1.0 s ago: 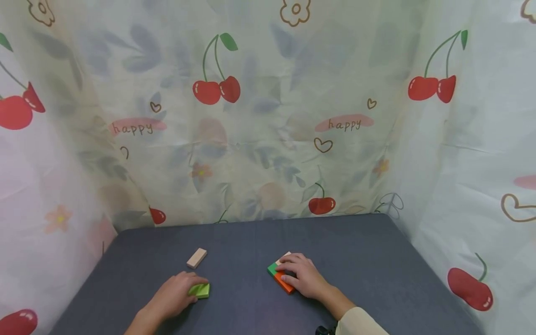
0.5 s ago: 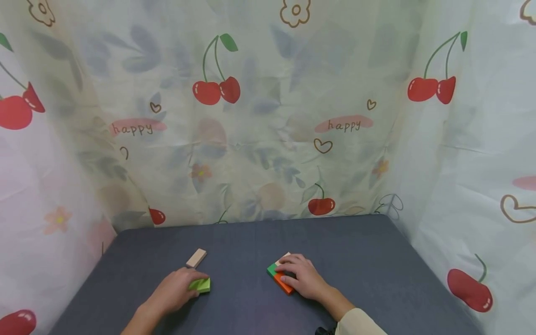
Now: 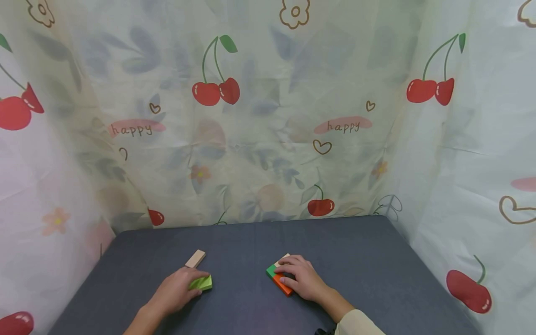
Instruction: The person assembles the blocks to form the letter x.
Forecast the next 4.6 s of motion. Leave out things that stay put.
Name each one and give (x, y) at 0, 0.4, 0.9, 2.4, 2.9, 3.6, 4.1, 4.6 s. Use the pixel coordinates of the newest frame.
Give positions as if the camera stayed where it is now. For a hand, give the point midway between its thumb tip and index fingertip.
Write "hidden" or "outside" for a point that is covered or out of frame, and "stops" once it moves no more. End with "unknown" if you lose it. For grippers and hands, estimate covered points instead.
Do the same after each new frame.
lime green rectangular block: (201, 283) (205, 279) (214, 277) (245, 279) (254, 279) (259, 278) stops
left hand: (209, 281) (213, 275) (223, 272) (253, 274) (261, 273) (266, 273) stops

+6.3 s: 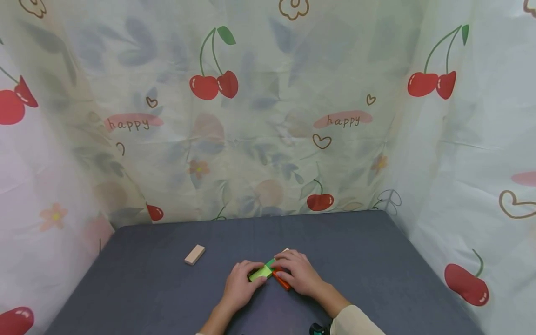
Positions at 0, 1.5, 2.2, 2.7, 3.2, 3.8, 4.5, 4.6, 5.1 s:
left hand: (267, 267) (264, 268) (265, 268) (264, 269) (258, 263) (242, 257) (230, 253) (229, 253) (225, 252)

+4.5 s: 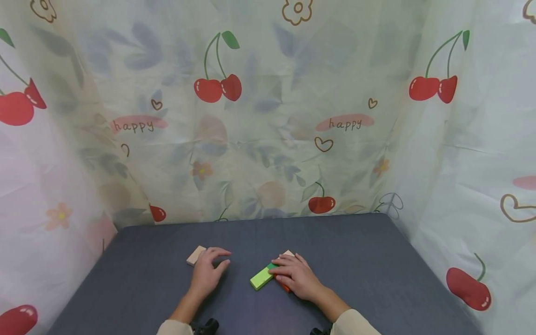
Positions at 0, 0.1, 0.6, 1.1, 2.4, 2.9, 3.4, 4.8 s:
left hand: (232, 254) (231, 254) (226, 253) (223, 254) (209, 248) (205, 250) (201, 250) (209, 249)

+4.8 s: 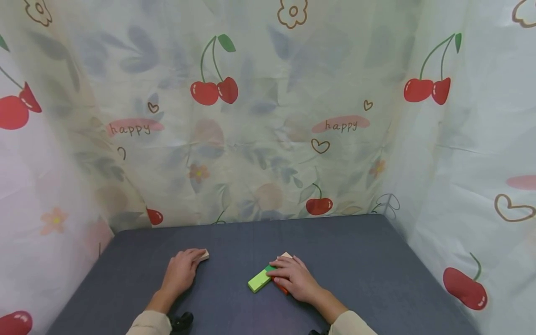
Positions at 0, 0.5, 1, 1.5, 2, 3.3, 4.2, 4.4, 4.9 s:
plain wooden rectangular block: (200, 257) (207, 258) (212, 259) (219, 262) (225, 262) (237, 262) (245, 263) (248, 263) (251, 264)
left hand: (206, 252) (214, 253) (218, 255) (224, 258) (229, 260) (242, 258) (249, 260) (251, 260) (255, 261)

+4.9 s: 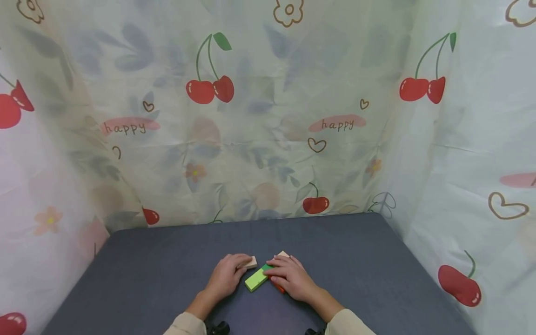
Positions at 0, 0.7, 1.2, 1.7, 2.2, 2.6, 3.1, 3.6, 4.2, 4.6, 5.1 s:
plain wooden rectangular block: (248, 263) (252, 266) (252, 266) (253, 265) (253, 264) (253, 264) (254, 263) (256, 259) stops
left hand: (251, 260) (255, 262) (256, 263) (261, 268) stops

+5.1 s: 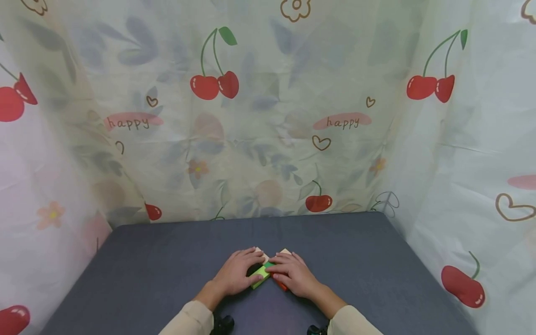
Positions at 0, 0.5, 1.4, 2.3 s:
right hand: (270, 268) (269, 268) (278, 261) (284, 255)

